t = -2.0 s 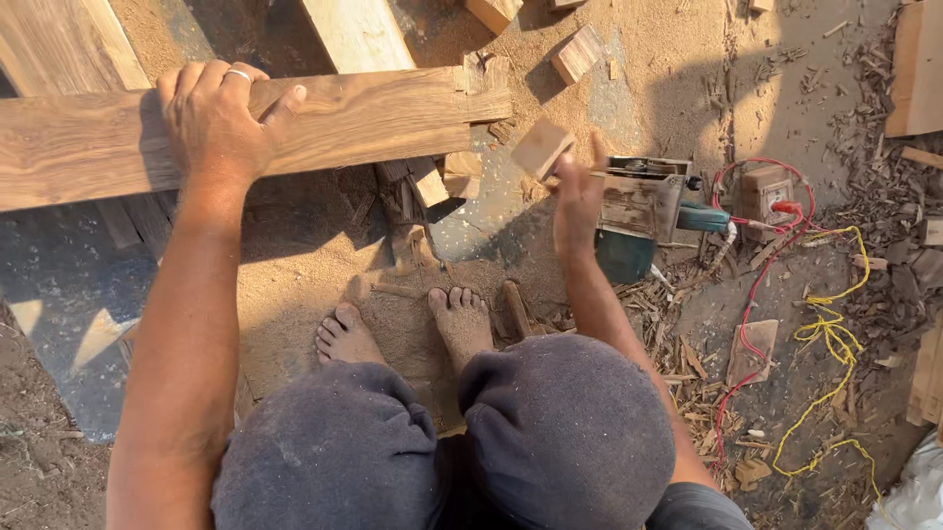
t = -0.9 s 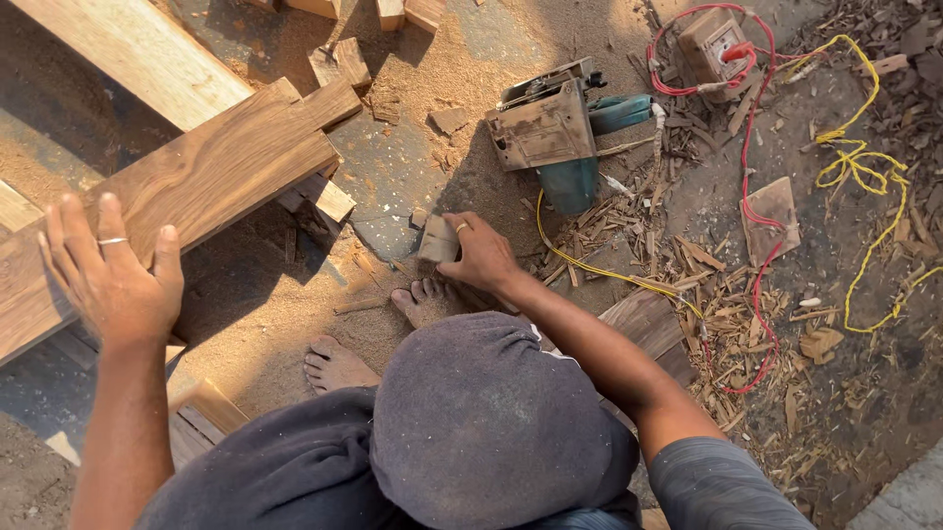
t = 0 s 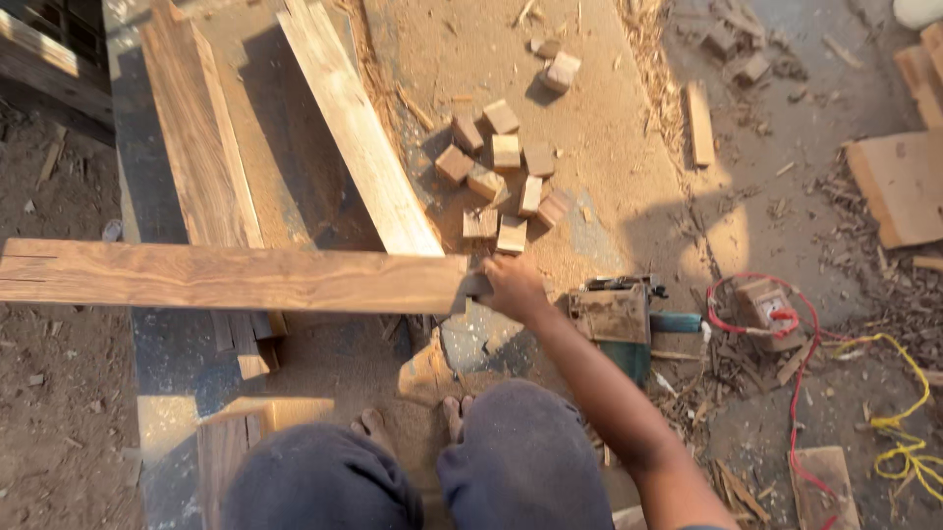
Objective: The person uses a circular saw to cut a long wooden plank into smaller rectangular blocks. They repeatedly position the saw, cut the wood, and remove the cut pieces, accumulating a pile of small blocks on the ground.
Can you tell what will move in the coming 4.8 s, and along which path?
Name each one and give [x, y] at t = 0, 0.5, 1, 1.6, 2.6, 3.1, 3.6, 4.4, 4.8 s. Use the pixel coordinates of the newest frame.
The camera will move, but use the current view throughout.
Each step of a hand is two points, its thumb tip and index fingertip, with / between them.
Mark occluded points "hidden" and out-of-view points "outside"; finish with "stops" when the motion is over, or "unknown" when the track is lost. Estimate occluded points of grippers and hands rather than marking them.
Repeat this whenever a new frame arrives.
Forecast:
long wooden plank: [243, 277] [294, 289] [169, 182] [202, 207] [179, 248] [231, 308] [243, 306] [247, 288] [243, 291]
teal circular saw: [622, 321] [622, 321] [622, 321] [622, 321] [622, 321] [622, 321] [622, 321] [604, 338] [565, 337]
left hand: [364, 367]/[330, 355] [374, 335]/[322, 329] [254, 261]/[166, 235] [209, 326]/[142, 303] [286, 265]/[269, 214] [320, 325]/[308, 266] [352, 321]/[322, 262] [354, 298]/[324, 241] [362, 300]/[328, 240]
right hand: [475, 301]/[483, 270] [472, 378]/[486, 346] [380, 371]/[385, 353] [428, 350]/[430, 343] [450, 308]/[467, 265] [522, 285]/[557, 248] [721, 310]/[700, 319] [659, 343]/[653, 342] [611, 332]/[619, 317]

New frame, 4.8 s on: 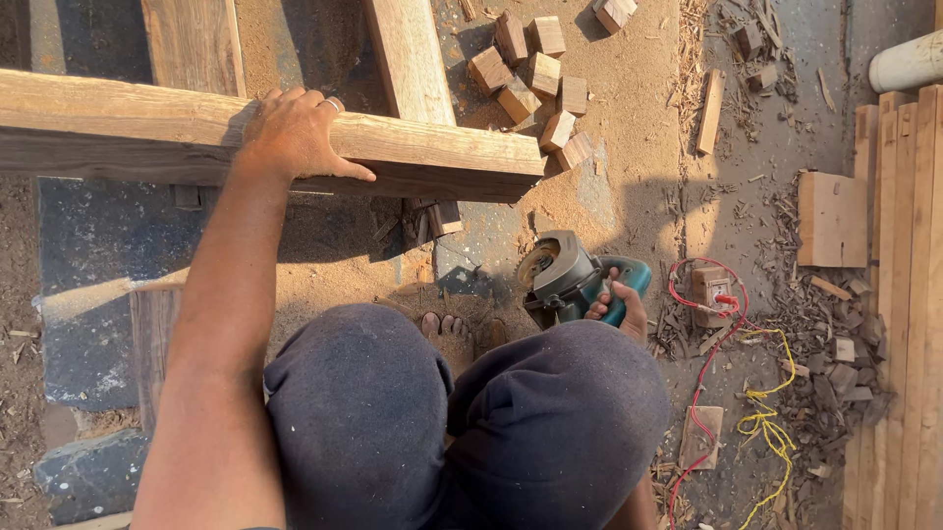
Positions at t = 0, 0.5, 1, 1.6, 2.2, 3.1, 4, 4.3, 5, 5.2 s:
teal circular saw: [578, 280] [564, 233] [540, 226] [535, 221] [536, 222] [530, 200] [534, 184] [533, 181] [540, 173] [540, 170]
right hand: [617, 285]/[618, 273] [664, 201]/[607, 203] [651, 184]/[603, 197] [646, 177]/[602, 190] [648, 178]/[602, 189] [643, 159]/[601, 177] [639, 137]/[602, 158] [642, 133]/[604, 159] [641, 122]/[604, 147] [639, 119]/[603, 144]

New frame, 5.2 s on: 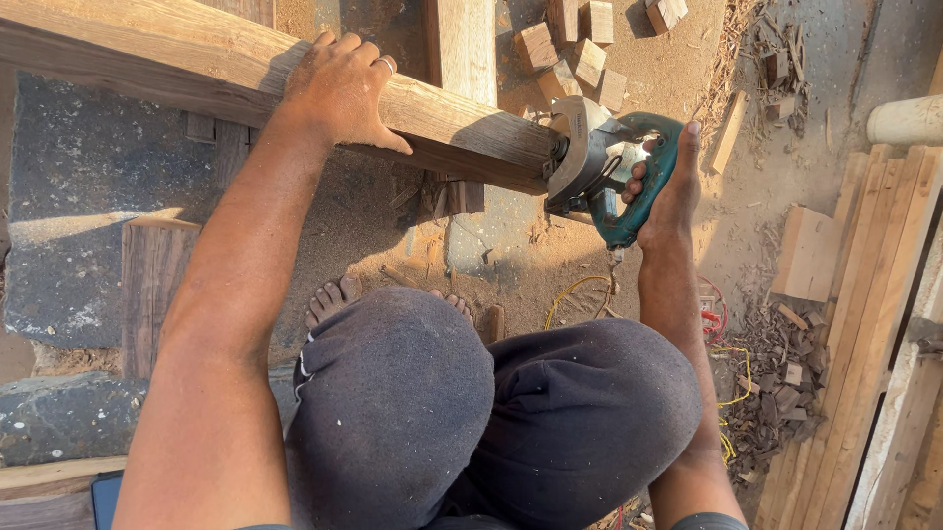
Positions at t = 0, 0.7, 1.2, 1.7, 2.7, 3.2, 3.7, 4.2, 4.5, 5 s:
long wooden plank: [258, 77] [253, 78] [251, 80] [250, 80] [283, 95] [284, 72] stops
teal circular saw: [609, 169] [610, 143] [610, 128] [640, 101] [675, 269] [625, 240] [618, 225] [617, 223] [613, 218] [615, 211]
left hand: [402, 161]/[379, 72] [400, 162]/[381, 72] [398, 156]/[385, 70] [404, 159]/[380, 65] [377, 162]/[393, 83] [394, 158]/[400, 70] [401, 151]/[407, 64] stops
right hand: [697, 131]/[647, 148] [651, 111]/[648, 120] [652, 96]/[648, 105] [706, 88]/[692, 99] [735, 278]/[722, 269] [725, 234]/[678, 225] [717, 203]/[656, 205] [716, 195]/[658, 201] [712, 189]/[655, 197] [710, 182]/[655, 189]

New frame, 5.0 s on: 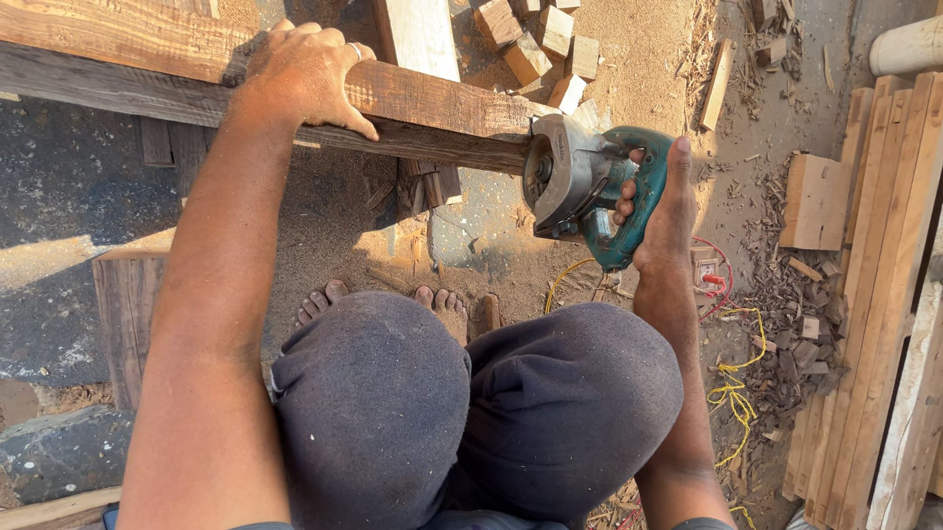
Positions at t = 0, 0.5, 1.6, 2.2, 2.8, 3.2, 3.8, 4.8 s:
long wooden plank: [236, 78] [237, 78] [230, 72] [231, 72] [218, 72] [215, 71] [252, 57] [232, 67]
teal circular saw: [594, 187] [592, 172] [595, 146] [592, 126] [591, 88] [624, 59] [612, 216] [639, 228]
left hand: [372, 149]/[366, 54] [374, 148]/[370, 56] [375, 148]/[370, 54] [375, 149]/[372, 56] [375, 150]/[372, 59] [370, 155]/[374, 67] [375, 116]/[354, 38] [338, 273]/[311, 222]
right hand: [689, 145]/[635, 158] [688, 127]/[635, 145] [684, 97]/[636, 120] [673, 73]/[632, 96] [629, 46]/[630, 58] [675, 55]/[670, 60] [659, 229]/[650, 225] [582, 201]/[583, 197]

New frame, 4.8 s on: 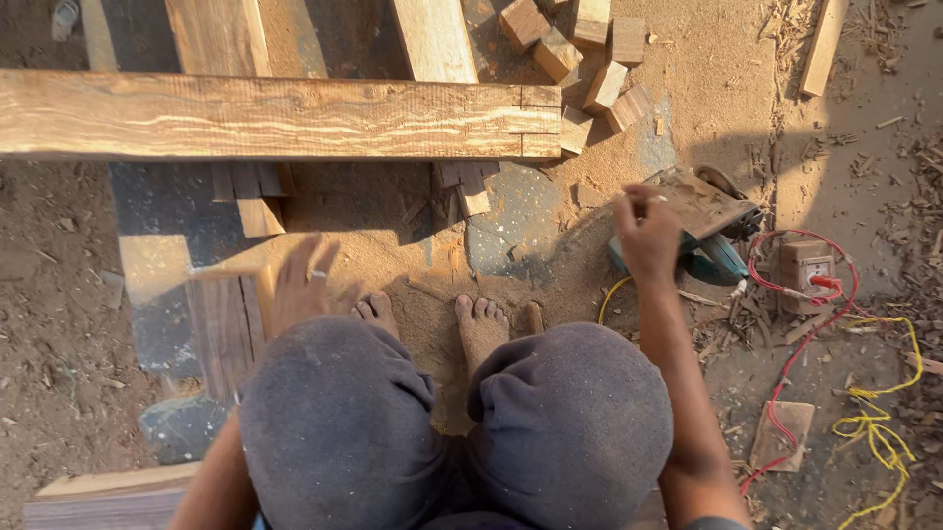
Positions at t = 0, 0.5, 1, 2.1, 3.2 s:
long wooden plank: [243, 118] [243, 118] [252, 140] [250, 139] [284, 130]
small wooden block: [575, 131] [561, 157] [592, 223] [594, 84] [539, 109]
left hand: [362, 287]/[335, 242] [368, 209]/[336, 135] [373, 192]/[366, 92] [373, 183]/[366, 89] [378, 212]/[407, 124]
right hand: [621, 200]/[624, 195] [534, 179]/[567, 137] [593, 218]/[611, 200] [590, 81]/[602, 68] [536, 241]/[555, 215]

